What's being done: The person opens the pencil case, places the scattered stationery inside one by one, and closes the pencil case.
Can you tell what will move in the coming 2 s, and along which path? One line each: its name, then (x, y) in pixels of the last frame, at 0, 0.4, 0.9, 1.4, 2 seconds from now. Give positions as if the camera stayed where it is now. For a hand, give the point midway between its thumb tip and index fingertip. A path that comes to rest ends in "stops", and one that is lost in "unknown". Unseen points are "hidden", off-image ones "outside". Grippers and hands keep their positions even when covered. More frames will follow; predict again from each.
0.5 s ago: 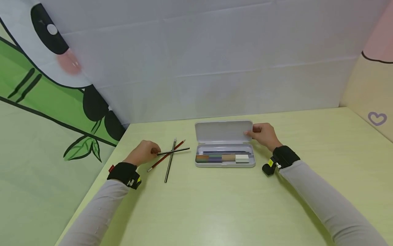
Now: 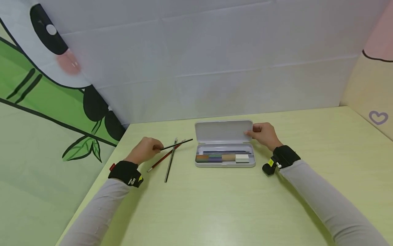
black pencil: (177, 144) (188, 141) (199, 137) (210, 135) (219, 131)
left hand: (157, 150) (168, 147) (179, 142) (189, 140) (198, 137)
right hand: (241, 131) (241, 127) (241, 124) stops

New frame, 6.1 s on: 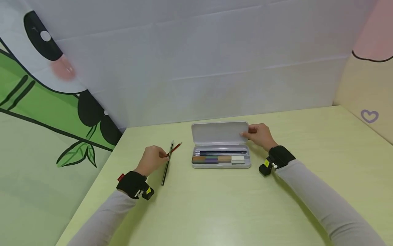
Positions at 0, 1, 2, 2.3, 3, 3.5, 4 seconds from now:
black and silver patterned pencil: (168, 163) (165, 156) (175, 150) (179, 147) (191, 144) (197, 139) (203, 140)

